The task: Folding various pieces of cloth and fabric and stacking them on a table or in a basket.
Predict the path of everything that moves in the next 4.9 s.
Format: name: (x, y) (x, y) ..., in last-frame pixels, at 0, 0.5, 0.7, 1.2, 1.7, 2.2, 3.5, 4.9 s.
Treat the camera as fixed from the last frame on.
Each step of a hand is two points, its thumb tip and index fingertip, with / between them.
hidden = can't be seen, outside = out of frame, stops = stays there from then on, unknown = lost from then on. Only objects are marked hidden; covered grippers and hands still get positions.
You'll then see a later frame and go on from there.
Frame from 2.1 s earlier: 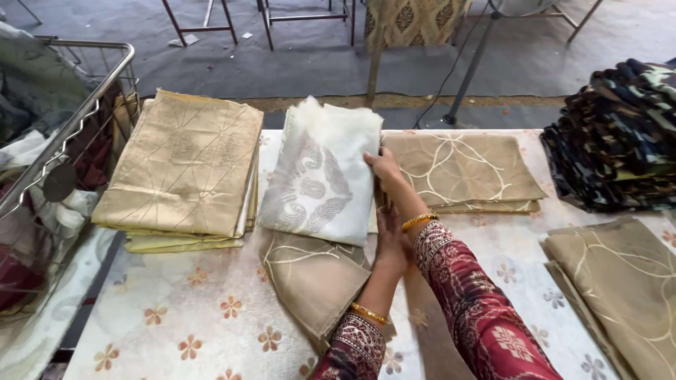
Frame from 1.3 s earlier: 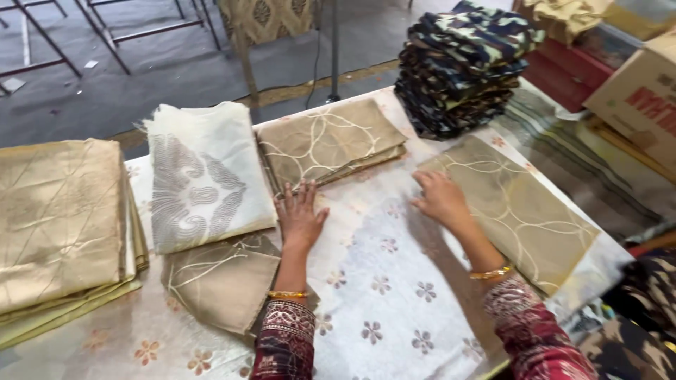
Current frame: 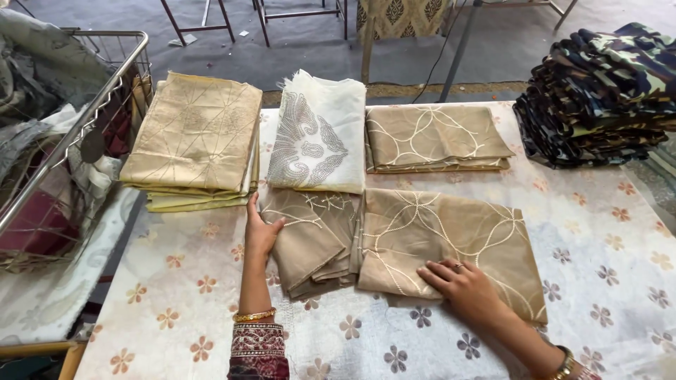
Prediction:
small beige embroidered cloth: (314, 239) (318, 245) (305, 246) (291, 252) (292, 252) (325, 225) (461, 242) (415, 226)
left hand: (286, 218)/(253, 193) (305, 231)/(326, 223) (267, 244)/(277, 242) (294, 248)/(277, 226) (249, 239)/(247, 207) (312, 224)/(298, 176) (447, 235)/(462, 227) (419, 233)/(419, 214)
right hand: (444, 288)/(418, 266) (362, 253)/(350, 228) (333, 245)/(333, 210) (330, 247)/(333, 200) (325, 232)/(323, 197) (337, 193)/(337, 165) (562, 244)/(575, 223) (423, 220)/(424, 193)

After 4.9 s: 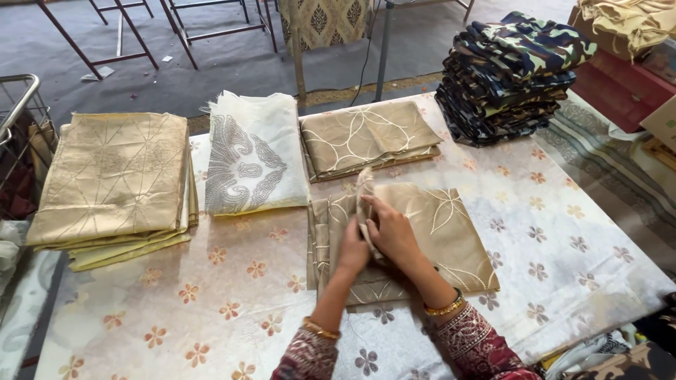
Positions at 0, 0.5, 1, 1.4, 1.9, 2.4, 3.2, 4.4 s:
small beige embroidered cloth: (364, 227) (380, 233) (377, 234) (379, 232) (379, 233) (380, 233) (265, 221) (251, 218)
large beige embroidered cloth: (433, 243) (433, 243) (433, 243) (433, 243) (433, 243) (433, 243) (433, 243) (403, 232)
left hand: (371, 233)/(367, 214) (345, 223)/(322, 206) (337, 242)/(321, 216) (336, 242)/(324, 241) (343, 225)/(332, 218) (330, 230)/(329, 223) (237, 220)/(230, 196) (225, 223)/(215, 193)
right hand: (369, 221)/(364, 194) (348, 240)/(349, 210) (377, 240)/(380, 211) (340, 263)/(341, 229) (348, 256)/(353, 214) (352, 245)/(346, 228) (338, 299)/(330, 248) (416, 195)/(402, 190)

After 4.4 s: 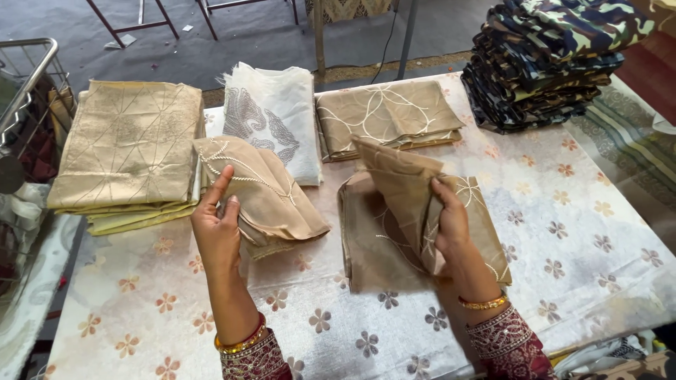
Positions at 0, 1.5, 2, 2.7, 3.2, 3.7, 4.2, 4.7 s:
small beige embroidered cloth: (264, 195) (232, 198) (238, 195) (320, 186) (309, 163) (421, 191) (410, 202) (414, 217)
large beige embroidered cloth: (423, 220) (411, 231) (411, 223) (415, 229) (426, 237) (422, 251) (479, 237) (523, 240)
left hand: (238, 198)/(228, 167) (207, 206)/(190, 174) (216, 203)/(200, 171) (302, 193)/(295, 156) (316, 165)/(293, 127) (379, 201)/(371, 171) (372, 221)/(376, 189) (371, 227)/(374, 195)
right hand: (435, 181)/(420, 175) (348, 216)/(345, 213) (423, 183)/(412, 187) (452, 194)/(440, 195) (364, 232)/(353, 232) (488, 207)/(475, 198) (576, 200)/(559, 189) outside

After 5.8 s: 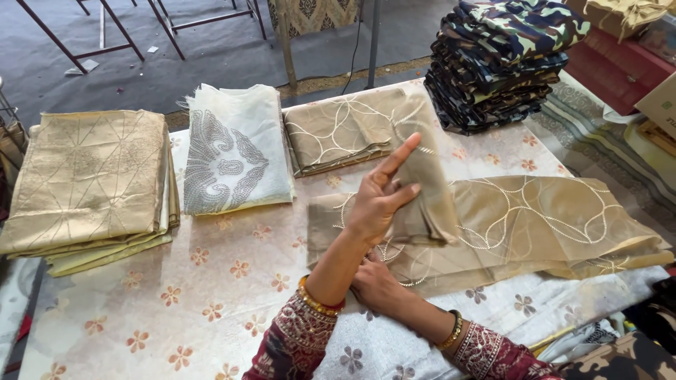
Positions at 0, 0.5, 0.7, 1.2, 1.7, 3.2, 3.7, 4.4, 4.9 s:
small beige embroidered cloth: (420, 174) (400, 227) (401, 226) (393, 228) (395, 232) (374, 259) hidden hidden hidden
large beige embroidered cloth: (491, 230) (491, 230) (491, 230) (491, 230) (491, 230) (412, 224) (410, 227) (417, 215) (416, 225)
left hand: (419, 193)/(415, 139) (359, 240)/(359, 207) (357, 241)/(357, 207) (346, 242)/(350, 208) (344, 248)/(372, 221) (356, 244)/(361, 224) (361, 218)/(365, 218) (368, 195)/(372, 195) (361, 219)/(366, 216)
right hand: (348, 282)/(342, 281) (355, 295)/(330, 279) (368, 303)/(343, 281) (394, 266)/(401, 230) (530, 213)/(552, 203) (390, 247)/(381, 231) (367, 293)/(358, 282) (421, 263)/(421, 256) (430, 265)/(429, 260)

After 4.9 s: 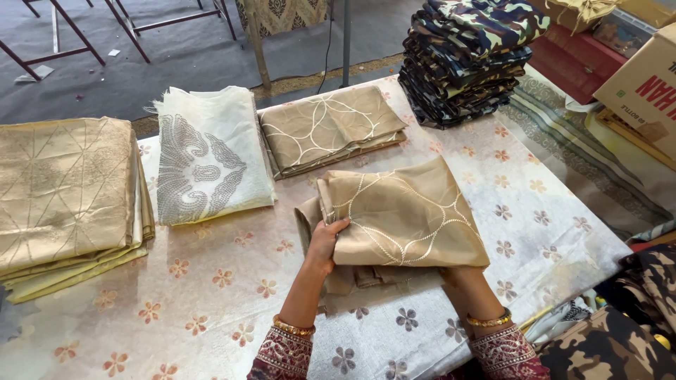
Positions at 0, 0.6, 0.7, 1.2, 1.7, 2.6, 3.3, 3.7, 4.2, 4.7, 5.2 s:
large beige embroidered cloth: (401, 222) (386, 234) (382, 235) (372, 238) (374, 239) (374, 239) (374, 239) (384, 240) (385, 238) (386, 238) (382, 243)
left hand: (347, 219)/(352, 215) (325, 252)/(326, 230) (325, 252)/(323, 227) (320, 254)/(304, 208) (385, 242)/(378, 211) (383, 252)/(366, 214) (318, 241)/(298, 214) (296, 256)/(292, 231) (302, 259)/(305, 240) (327, 280)/(327, 272) (339, 316)/(339, 301)
right hand: (418, 260)/(416, 256) (416, 258)/(411, 257) (415, 257)/(410, 256) (406, 244)/(407, 199) (387, 241)/(386, 214) (392, 194)/(393, 170) (418, 253)/(420, 219) (339, 327)/(327, 268) (355, 249)/(350, 248) (363, 240)/(355, 240) (342, 278)/(335, 270)

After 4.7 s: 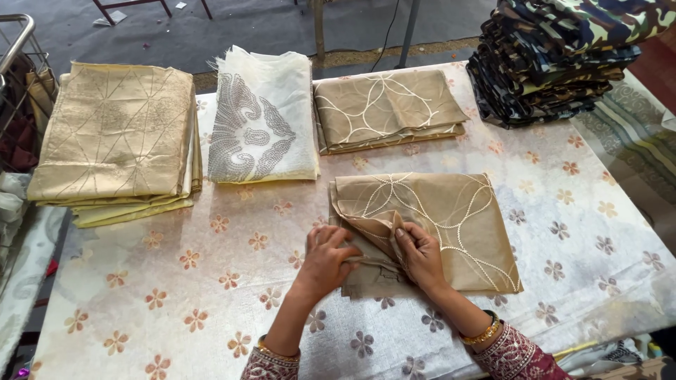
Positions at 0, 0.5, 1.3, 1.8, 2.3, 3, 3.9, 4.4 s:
large beige embroidered cloth: (425, 234) (421, 238) (413, 237) (413, 237) (414, 237) (413, 231) (383, 94) (388, 105)
left hand: (356, 263)/(357, 255) (363, 301)/(365, 286) (402, 241)/(401, 207) (372, 231)/(365, 195) (355, 256)/(344, 220) (360, 265)/(353, 216) (330, 113)/(331, 86) (390, 109)/(375, 90)
right hand: (399, 231)/(391, 230) (372, 265)/(367, 255) (392, 267)/(396, 244) (445, 243)/(455, 211) (471, 245)/(480, 211) (475, 263)/(476, 208) (439, 101)/(444, 81) (402, 102)/(407, 83)

